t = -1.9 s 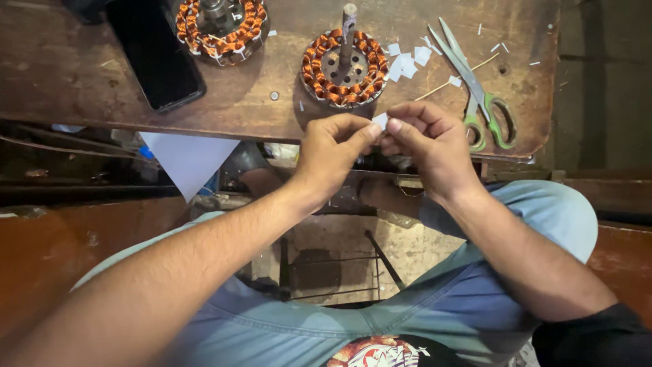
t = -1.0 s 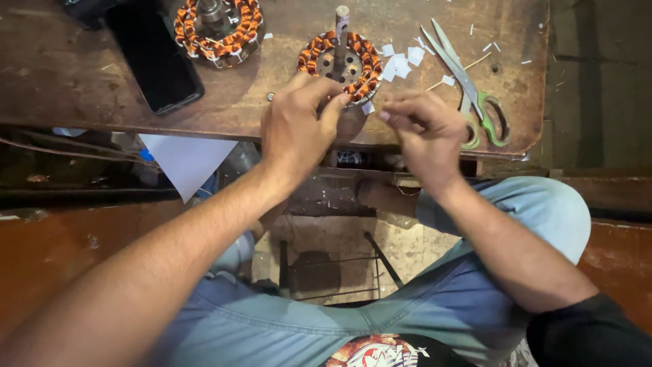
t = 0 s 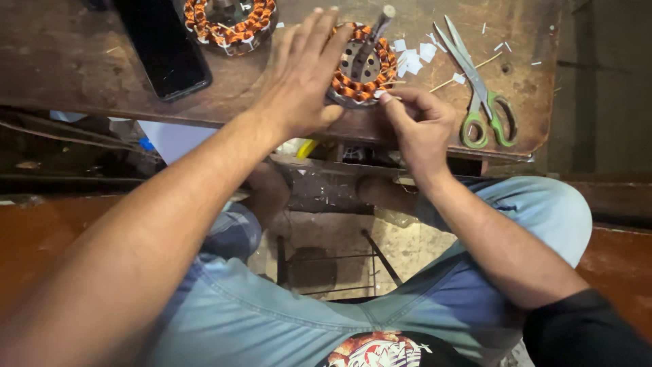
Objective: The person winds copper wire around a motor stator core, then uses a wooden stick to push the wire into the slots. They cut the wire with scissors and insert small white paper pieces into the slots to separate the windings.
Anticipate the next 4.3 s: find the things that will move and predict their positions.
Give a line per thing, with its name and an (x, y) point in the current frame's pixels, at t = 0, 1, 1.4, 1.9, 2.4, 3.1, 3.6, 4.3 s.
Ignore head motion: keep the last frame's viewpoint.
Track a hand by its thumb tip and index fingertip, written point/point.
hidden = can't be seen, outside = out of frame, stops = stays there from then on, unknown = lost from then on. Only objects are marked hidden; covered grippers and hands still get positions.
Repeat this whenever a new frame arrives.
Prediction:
small white paper piece: (379, 94) (392, 85) (387, 84) (387, 81) (385, 83) hidden hidden hidden
left hand: (338, 111)/(344, 21) (352, 113)/(350, 40) (355, 111)/(345, 39) (354, 113)/(343, 37) (367, 115)/(343, 38) (362, 111)/(351, 41) (360, 110)/(354, 46) (348, 133)/(330, 111)
right hand: (388, 98)/(388, 93) (397, 85)/(398, 87) (391, 85)/(398, 85) (394, 83)/(394, 82) (395, 85)/(397, 83) (386, 91)/(390, 86) (393, 127)/(383, 91) (381, 141)/(380, 134)

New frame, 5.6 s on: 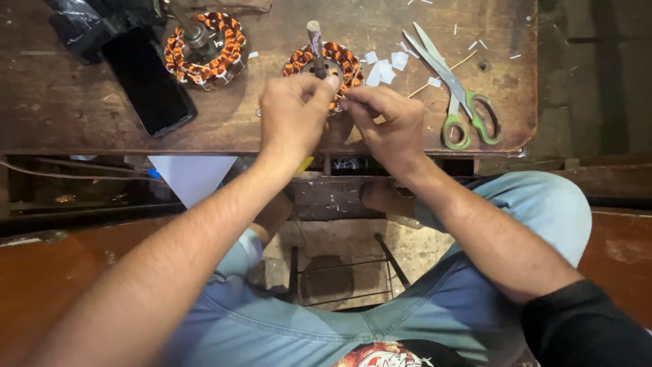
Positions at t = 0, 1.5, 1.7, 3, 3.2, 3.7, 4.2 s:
copper-wound stator with upright shaft: (322, 76) (328, 79) (327, 78) (331, 79) (331, 77) (329, 75) (333, 89)
left hand: (334, 78)/(330, 95) (335, 130)/(314, 64) (334, 130)/(315, 66) (332, 125)/(317, 66) (333, 129)/(317, 66) (333, 127)/(316, 63) (337, 109)/(317, 79)
right hand: (346, 101)/(347, 89) (356, 96)/(359, 92) (357, 96)/(359, 93) (351, 98)/(355, 98) (345, 96)/(348, 93) (354, 123)/(339, 93) (367, 111)/(370, 64)

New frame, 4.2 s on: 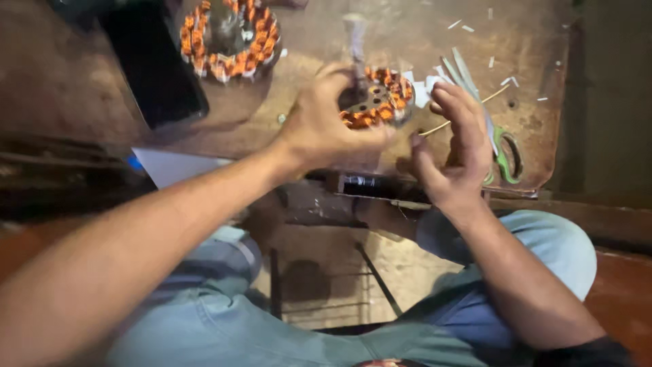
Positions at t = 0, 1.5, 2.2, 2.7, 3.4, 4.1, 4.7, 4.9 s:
copper-wound stator with upright shaft: (373, 101) (416, 157) (424, 182) (367, 110) (341, 82) stops
small white paper piece: hidden hidden hidden hidden hidden (373, 148) (375, 161) (381, 159)
left hand: (384, 128)/(360, 88) (418, 161)/(409, 151) (461, 226)/(416, 155) (388, 163)/(378, 87) (332, 131)/(331, 49) (375, 163)/(364, 153) (373, 157)/(364, 157) (375, 154)/(369, 155)
right hand: (414, 135)/(435, 88) (417, 183)/(451, 132) (443, 190)/(489, 146) (439, 135)/(469, 86) (371, 165)/(378, 125) (377, 164)/(376, 156) (380, 165)/(378, 150) (382, 172)/(389, 143)

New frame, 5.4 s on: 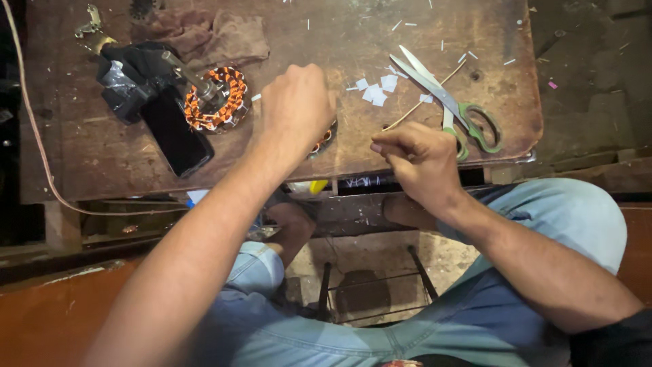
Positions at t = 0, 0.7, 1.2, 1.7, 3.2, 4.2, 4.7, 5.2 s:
black smartphone: (176, 133) (176, 133) (176, 133) (176, 133) (176, 133) (163, 130) (163, 107) (170, 89)
left hand: (326, 91)/(311, 94) (331, 97)/(329, 95) (289, 139)/(287, 133) (308, 166)/(322, 171) (288, 131)/(269, 106) (162, 117)/(146, 117) (192, 131)/(138, 128) (196, 158)/(173, 109)
right hand: (380, 148)/(378, 137) (373, 147)/(374, 138) (357, 152)/(356, 142) (335, 165)/(331, 154) (339, 141)/(339, 136) (377, 141)/(359, 109) (369, 141)/(363, 113) (363, 145)/(350, 120)

